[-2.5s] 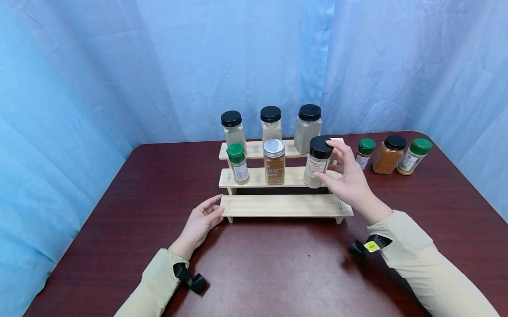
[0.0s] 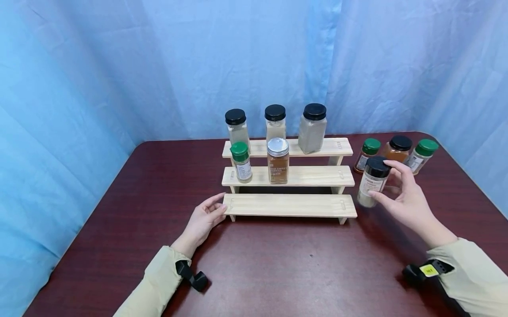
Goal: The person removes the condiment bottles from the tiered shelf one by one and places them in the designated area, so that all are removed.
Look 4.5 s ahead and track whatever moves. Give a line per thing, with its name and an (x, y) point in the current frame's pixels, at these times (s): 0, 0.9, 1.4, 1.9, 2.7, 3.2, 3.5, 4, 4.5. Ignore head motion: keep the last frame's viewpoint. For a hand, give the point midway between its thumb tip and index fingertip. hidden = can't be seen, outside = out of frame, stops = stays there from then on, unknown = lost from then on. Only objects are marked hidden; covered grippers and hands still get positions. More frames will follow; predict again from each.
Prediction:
round black-lidded spice bottle with white label: (372, 182) (369, 178) (372, 175) (375, 172) stops
right hand: (381, 177) (375, 172) (380, 169) (383, 167) (383, 165) (385, 160) (394, 153) (384, 152) (341, 158)

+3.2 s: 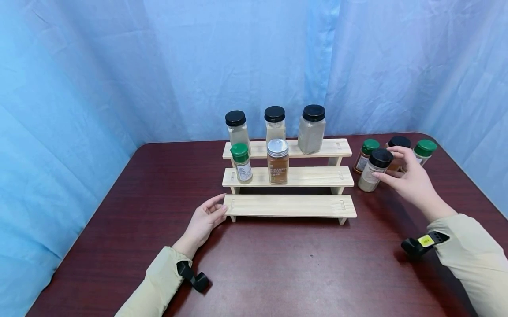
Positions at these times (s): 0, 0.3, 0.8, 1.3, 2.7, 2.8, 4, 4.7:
right hand: (384, 160) (393, 153) (382, 153) (340, 159) (283, 159) stops

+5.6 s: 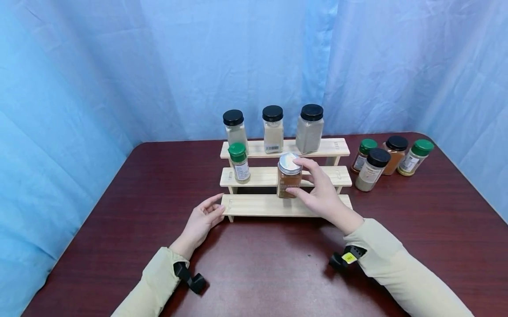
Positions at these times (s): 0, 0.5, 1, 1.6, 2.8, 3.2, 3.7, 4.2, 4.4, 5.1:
silver-lidded square jar of brown spice: (289, 176) (298, 187) (318, 196) (357, 197) (410, 187) (408, 181) (401, 176) (400, 173) stops
right hand: (294, 175) (305, 188) (326, 195) (366, 196) (418, 181) (417, 174) (411, 173) (410, 170) stops

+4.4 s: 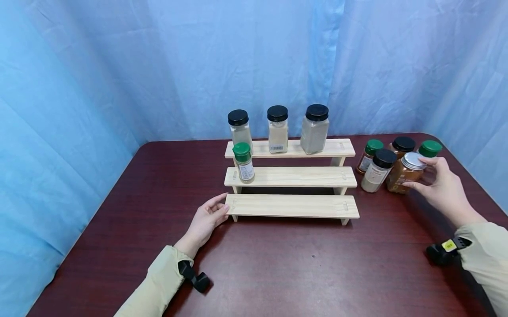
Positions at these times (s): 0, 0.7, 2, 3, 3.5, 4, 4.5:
right hand: (416, 170) (414, 170) (380, 156) (288, 174) (260, 166) (248, 163) (247, 161)

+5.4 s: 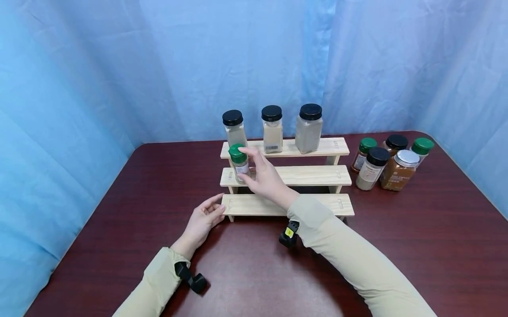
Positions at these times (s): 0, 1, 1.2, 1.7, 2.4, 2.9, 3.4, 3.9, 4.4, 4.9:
green-lidded bottle of tan spice: (240, 164) (255, 172) (263, 178) (286, 187) (323, 192) (357, 194) (391, 196) (429, 189) (431, 176) (425, 172)
right hand: (244, 162) (260, 170) (268, 175) (293, 184) (329, 188) (364, 191) (400, 192) (439, 181) (440, 168) (435, 165)

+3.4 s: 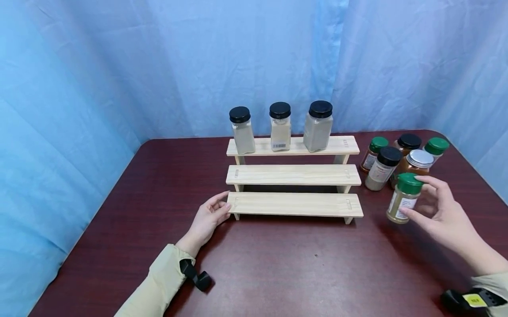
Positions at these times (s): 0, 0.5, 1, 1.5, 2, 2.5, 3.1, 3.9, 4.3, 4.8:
green-lidded bottle of tan spice: (404, 198) (444, 191) (446, 178) (440, 173) stops
right hand: (412, 193) (453, 182) (455, 169) (449, 165) (448, 165) (446, 163) (466, 155) (409, 155) (374, 144) (344, 130)

